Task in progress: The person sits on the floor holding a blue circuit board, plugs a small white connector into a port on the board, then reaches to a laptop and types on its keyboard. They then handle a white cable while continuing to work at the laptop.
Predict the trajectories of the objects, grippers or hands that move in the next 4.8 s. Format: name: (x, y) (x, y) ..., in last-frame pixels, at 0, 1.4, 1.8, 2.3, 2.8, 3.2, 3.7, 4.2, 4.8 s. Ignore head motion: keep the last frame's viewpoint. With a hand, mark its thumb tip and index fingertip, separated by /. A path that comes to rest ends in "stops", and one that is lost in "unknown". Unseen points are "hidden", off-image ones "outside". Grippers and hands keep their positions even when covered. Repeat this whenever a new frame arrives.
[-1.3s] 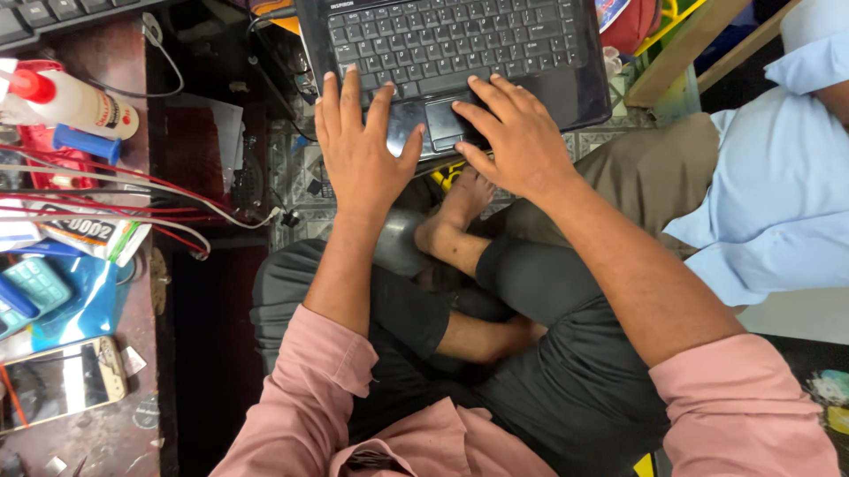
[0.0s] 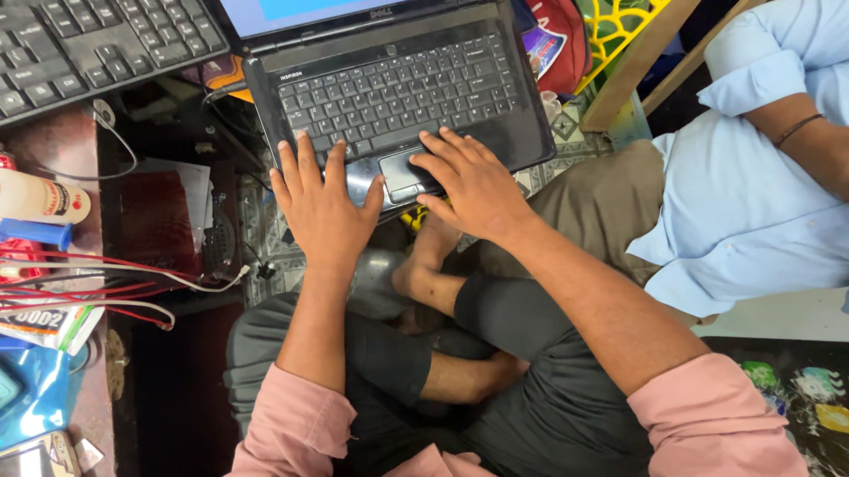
left hand: (379, 177)/(338, 142) (378, 176)/(338, 141) (378, 176)/(339, 142) (378, 175)/(340, 142) (381, 179)/(344, 144) (383, 180)/(346, 144) (354, 135)/(297, 80) (347, 139)/(295, 89) (320, 132)/(289, 95)

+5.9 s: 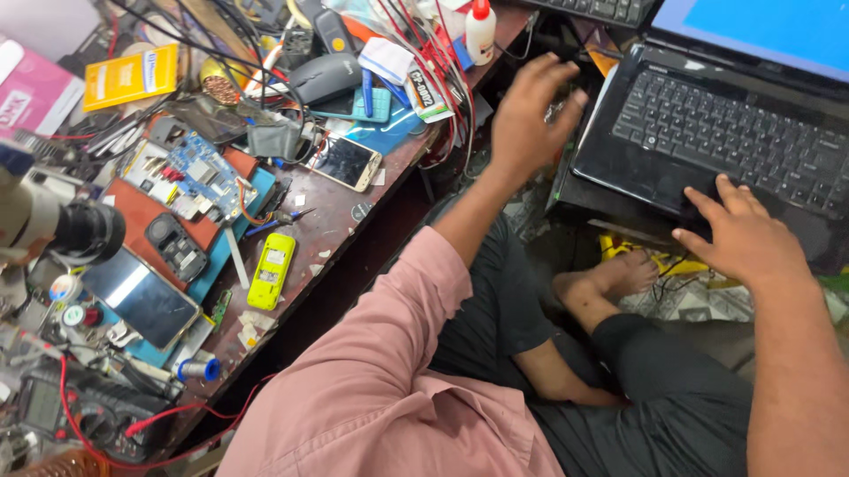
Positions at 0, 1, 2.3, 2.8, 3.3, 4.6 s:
white charging cable: (431, 73) (435, 45) (471, 140) (463, 137) stops
left hand: (585, 92)/(574, 58) outside (581, 257)/(574, 268) (586, 265)/(576, 273) stops
right hand: (676, 236)/(692, 187) (675, 240)/(682, 196) (661, 234)/(684, 195) (658, 229)/(689, 202) (649, 224)/(683, 187) (676, 221)/(707, 214)

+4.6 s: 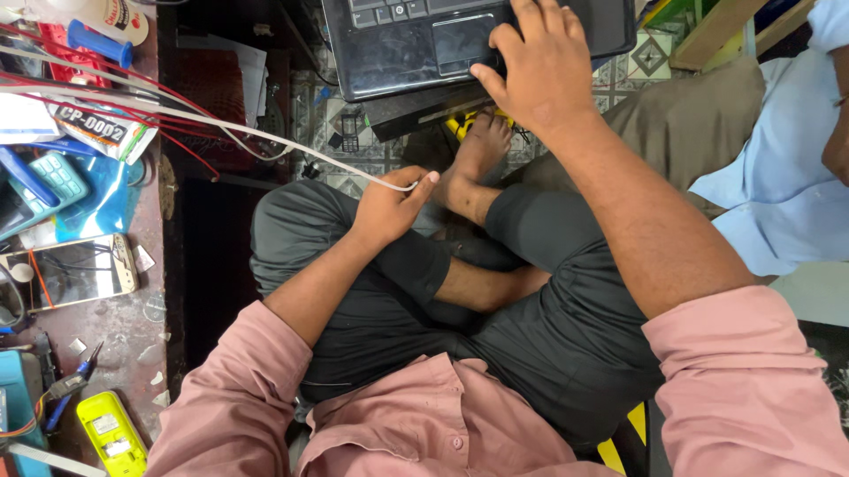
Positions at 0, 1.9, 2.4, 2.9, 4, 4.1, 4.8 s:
white charging cable: (223, 125) (232, 135) (234, 137) (231, 118) (253, 126) (253, 121) (263, 205)
left hand: (436, 177)/(429, 185) (436, 181)/(433, 180) (427, 158)/(424, 148) (421, 151)/(417, 164) (427, 155)/(421, 178) (427, 156)/(422, 178) (415, 178)/(416, 172)
right hand: (477, 76)/(498, 50) (489, 60)/(508, 24) outside/(794, 5) outside outside outside (793, 125)/outside

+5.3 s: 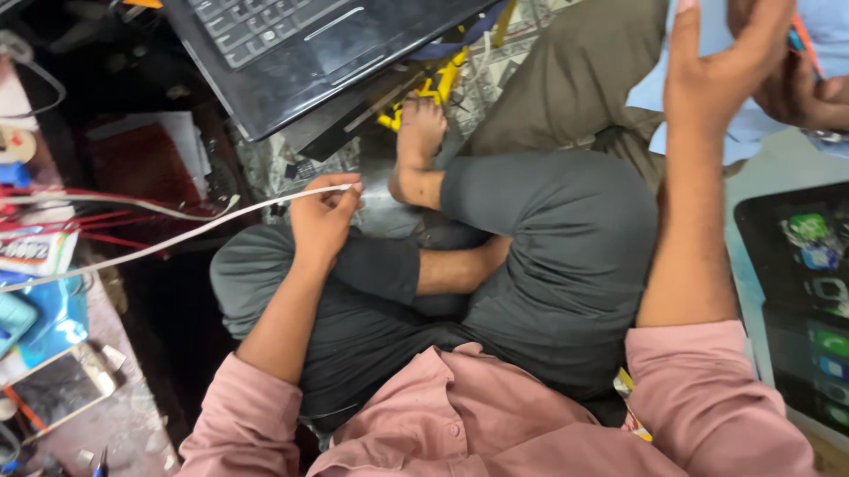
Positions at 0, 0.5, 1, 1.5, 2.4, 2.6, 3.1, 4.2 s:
white charging cable: (179, 238) (157, 238) (158, 237) (165, 231) (161, 231) (162, 233) (190, 220) (177, 197)
left hand: (358, 186)/(357, 178) (362, 185)/(359, 178) (370, 183)/(368, 178) (372, 182)/(370, 177) (370, 184)/(368, 176) (369, 184)/(366, 177) (364, 187)/(362, 180) (353, 169)/(357, 167)
right hand: (689, 21)/outside (486, 84)/(486, 41) (373, 106)/(359, 49) (363, 110)/(341, 57) (365, 101)/(356, 47) (364, 98)/(351, 42) (353, 99)/(329, 34) (359, 113)/(332, 50)

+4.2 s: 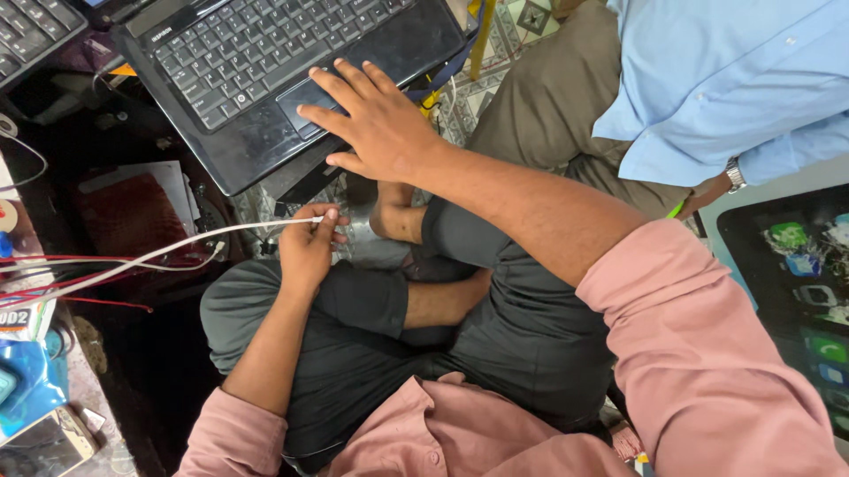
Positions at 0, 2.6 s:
white charging cable: (159, 252) (143, 280)
left hand: (333, 211)/(338, 209) (312, 224)/(330, 239)

